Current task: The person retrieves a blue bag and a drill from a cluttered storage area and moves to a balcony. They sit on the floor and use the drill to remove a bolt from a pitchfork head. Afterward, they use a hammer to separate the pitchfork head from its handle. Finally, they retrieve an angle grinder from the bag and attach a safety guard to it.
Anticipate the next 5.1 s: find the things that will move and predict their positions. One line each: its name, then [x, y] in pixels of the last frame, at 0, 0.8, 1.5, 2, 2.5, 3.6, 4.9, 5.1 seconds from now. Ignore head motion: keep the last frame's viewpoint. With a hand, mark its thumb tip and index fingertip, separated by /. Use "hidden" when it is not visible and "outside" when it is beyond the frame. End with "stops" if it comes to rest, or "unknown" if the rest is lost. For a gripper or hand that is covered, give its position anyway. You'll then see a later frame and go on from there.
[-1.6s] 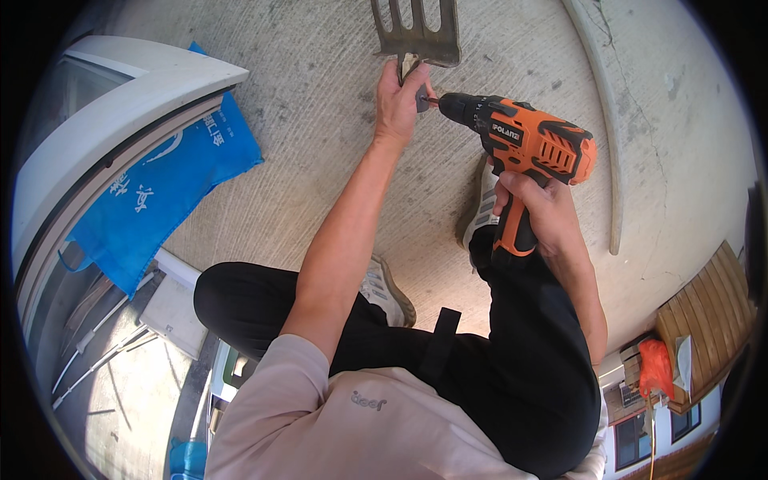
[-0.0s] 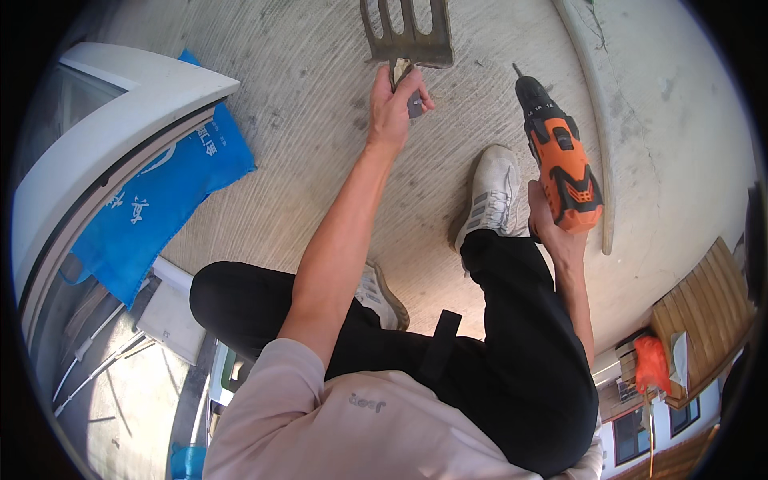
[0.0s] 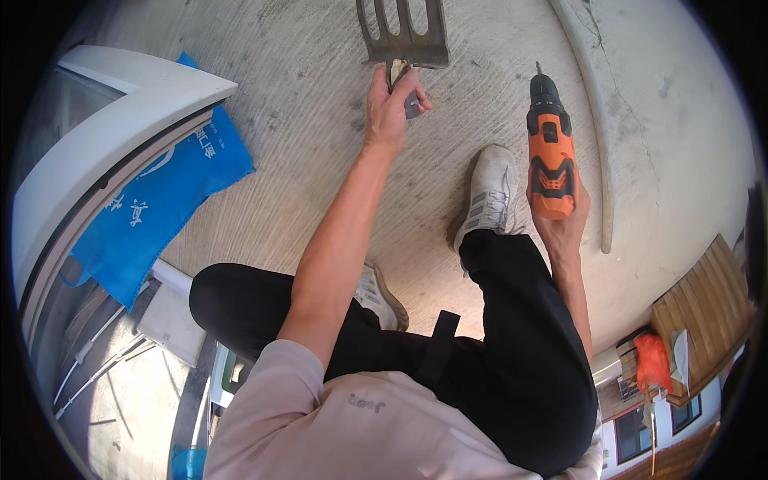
orange and black cordless drill: [551, 150] [534, 134] stops
four-tined metal pitchfork head: [403, 40] [409, 39] [383, 35] [417, 74] [426, 105] [390, 90] [343, 261] [363, 236]
short broken wooden stub: [397, 70] [401, 71] [376, 74] [402, 115] [420, 151] [356, 156] hidden hidden
left hand: [411, 73]/[410, 73] [415, 72]/[414, 71] [396, 76]/[394, 78] [419, 121]/[403, 111] [292, 69]/[361, 63] [330, 104]/[350, 115] [326, 263]/[300, 235] [344, 239]/[317, 211]
right hand: [531, 180]/[554, 151] [429, 118]/[436, 98] [464, 77]/[468, 59] [460, 74]/[437, 68] [479, 97]/[450, 91] [532, 137]/[527, 121] [619, 62]/[612, 46] unknown

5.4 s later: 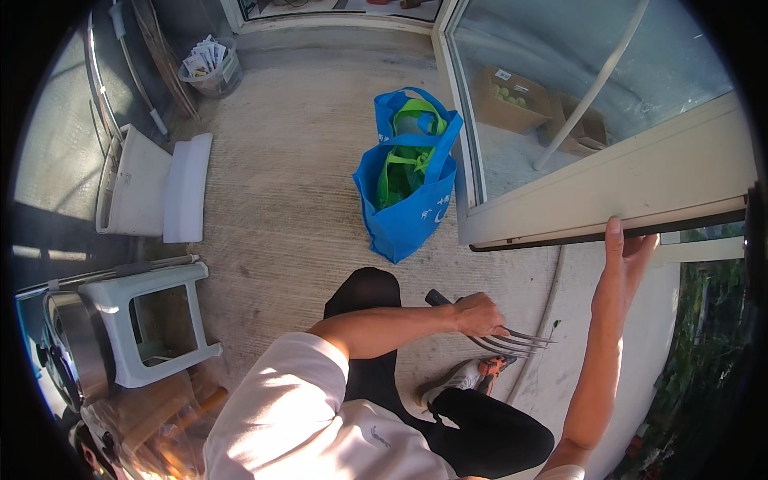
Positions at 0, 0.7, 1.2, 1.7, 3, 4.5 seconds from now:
four-tined metal pitchfork head: [504, 341] [503, 339] [490, 342] [457, 345] [199, 100] outside
short broken wooden stub: hidden hidden [461, 344] hidden [221, 120] hidden
left hand: [507, 337]/[490, 327] [513, 322]/[497, 319] [499, 306]/[479, 316] [454, 329]/[431, 336] [124, 122]/[140, 124] outside
right hand: [619, 224]/[644, 209] [617, 191]/[648, 193] unknown

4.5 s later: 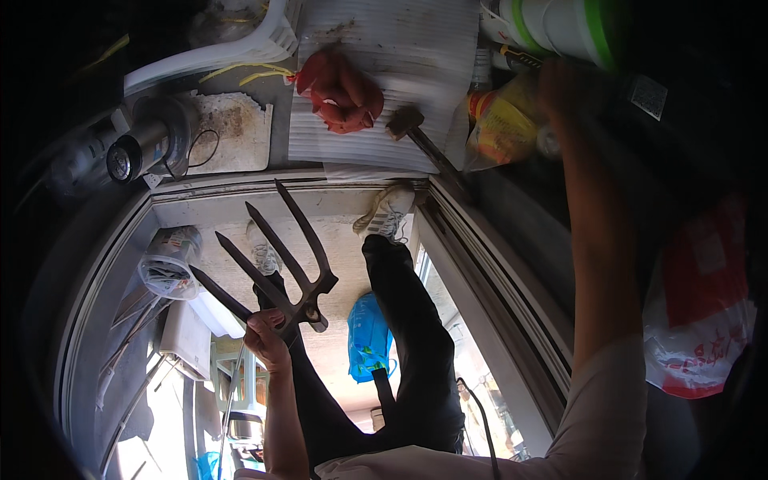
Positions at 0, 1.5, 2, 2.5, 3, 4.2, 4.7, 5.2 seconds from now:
four-tined metal pitchfork head: [294, 288] [247, 373] [361, 468] [374, 467] [399, 429] [466, 363] [463, 347] [463, 346]
pick hammer with black and yellow grip: hidden [320, 397] [346, 433] [339, 433] [341, 425] [450, 379] [444, 359] [441, 354]
short broken wooden stub: hidden [237, 370] hidden hidden hidden [461, 363] [456, 346] [455, 345]
left hand: [250, 319]/[275, 316] [212, 386]/[219, 371] outside/[332, 477] [371, 470]/[373, 469] [409, 431]/[401, 428] [476, 363]/[468, 357] [469, 347]/[462, 341] [465, 347]/[460, 341]
right hand: [541, 76]/[552, 66] [329, 430]/[334, 424] [334, 451]/[342, 448] [312, 438]/[309, 435] [326, 426]/[324, 426] [441, 381]/[436, 380] [434, 363]/[429, 364] [431, 358]/[426, 357]

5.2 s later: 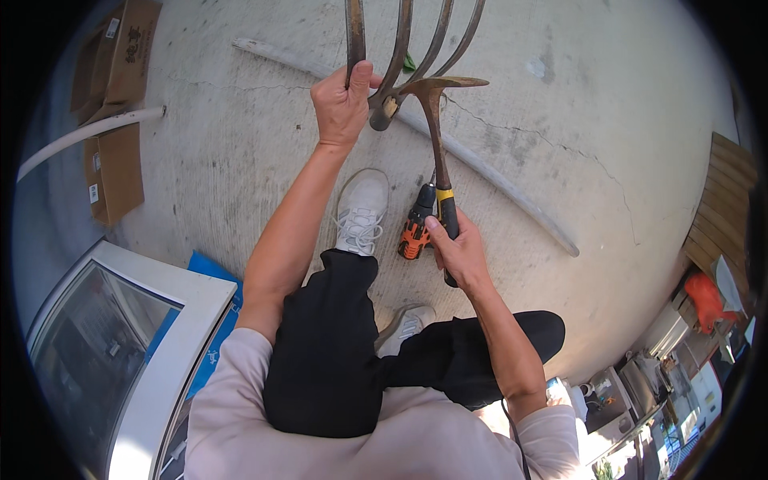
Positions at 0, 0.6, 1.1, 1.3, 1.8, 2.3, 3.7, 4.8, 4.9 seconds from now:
four-tined metal pitchfork head: [404, 66] [384, 48] [301, 77] [279, 100] [263, 148] [264, 155] [254, 103] [186, 110] [225, 93]
pick hammer with black and yellow grip: [440, 168] [468, 163] [541, 114] [546, 110] [537, 120] stops
long pale wooden handle: [438, 139] [438, 139] [438, 139] [438, 139] [438, 139] [438, 139] [453, 176] [470, 173] [476, 181]
short broken wooden stub: [390, 106] [374, 132] [359, 157] [359, 157] [347, 165] [359, 54] [419, 39] stops
left hand: [368, 62]/[374, 81] [296, 37]/[328, 73] [210, 80]/[250, 96] [201, 123]/[234, 132] [212, 181]/[236, 180] [220, 184]/[243, 182] [210, 144]/[226, 145] [174, 148]/[190, 145] [187, 137]/[208, 139]
right hand: [428, 220]/[433, 228] [439, 232]/[446, 236] [541, 157]/[560, 166] [556, 148]/[570, 150] [379, 163]/[378, 150] [400, 85]/[411, 66] [531, 246]/[536, 228] [489, 200]/[505, 185] [519, 214]/[526, 206]

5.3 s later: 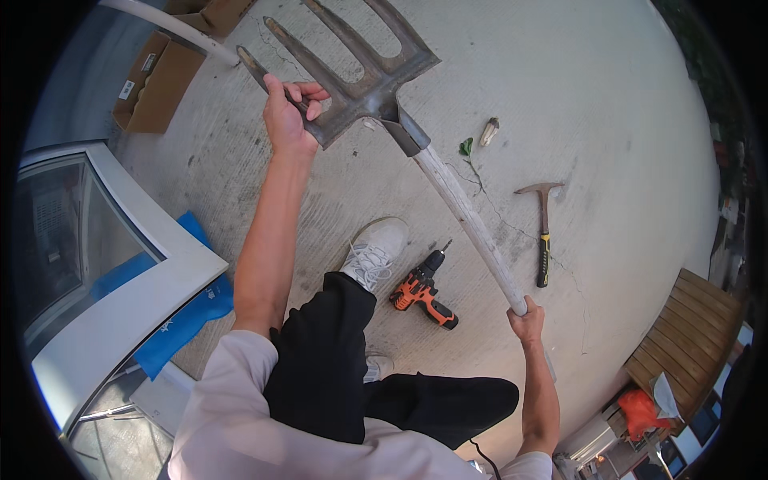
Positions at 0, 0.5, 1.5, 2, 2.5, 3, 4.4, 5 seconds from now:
four-tined metal pitchfork head: [354, 84] [432, 82] [409, 88] [426, 38] [374, 70] [362, 65] [429, 116] [344, 104]
long pale wooden handle: [486, 246] [538, 283] [515, 279] [523, 265] [495, 272] [485, 265] [520, 308] [482, 281]
left hand: [264, 79]/[294, 96] [243, 65]/[301, 99] [308, 61]/[336, 87] [332, 33]/[384, 7] [421, 75]/[419, 99] [404, 67]/[415, 93] [471, 147]/[499, 156] [382, 102]/[379, 115]
right hand: [513, 309]/[522, 310] [535, 326]/[543, 331] [531, 352]/[538, 352] [525, 353]/[530, 351] [514, 361]/[522, 359] [507, 345]/[513, 346] [526, 359]/[533, 360] [515, 347]/[522, 348]

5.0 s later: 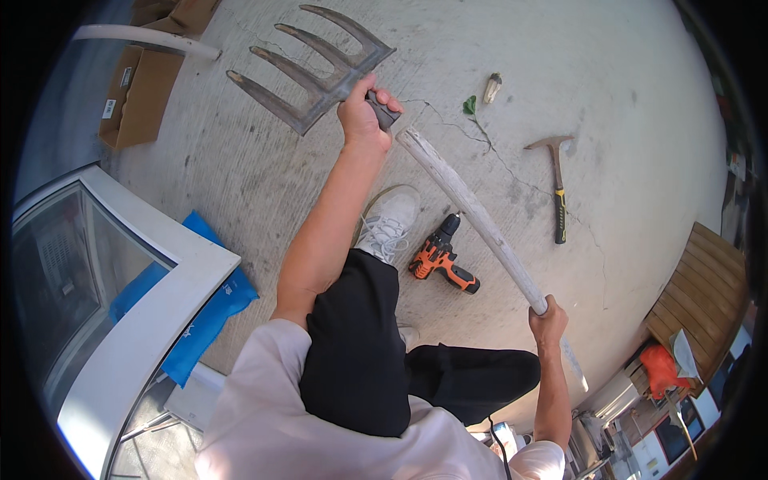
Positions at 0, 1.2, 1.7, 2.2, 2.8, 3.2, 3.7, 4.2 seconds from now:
four-tined metal pitchfork head: [330, 82] [331, 109] stops
long pale wooden handle: [498, 244] [486, 214] [473, 222] [482, 221] [504, 204] [498, 201] [509, 226] [377, 224]
left hand: [369, 74]/[368, 87] [355, 130]/[348, 150] [404, 180]/[385, 173] [355, 213]/[343, 207] [279, 405]/[278, 403] [209, 348]/[208, 347] [259, 362]/[258, 360] [265, 364]/[263, 361]
right hand: [537, 308]/[544, 309] [489, 258]/[498, 254] [479, 264]/[494, 256] [484, 249]/[498, 230] [500, 224]/[509, 209] [491, 224]/[502, 215] [493, 252]/[504, 245] [381, 287]/[380, 274]

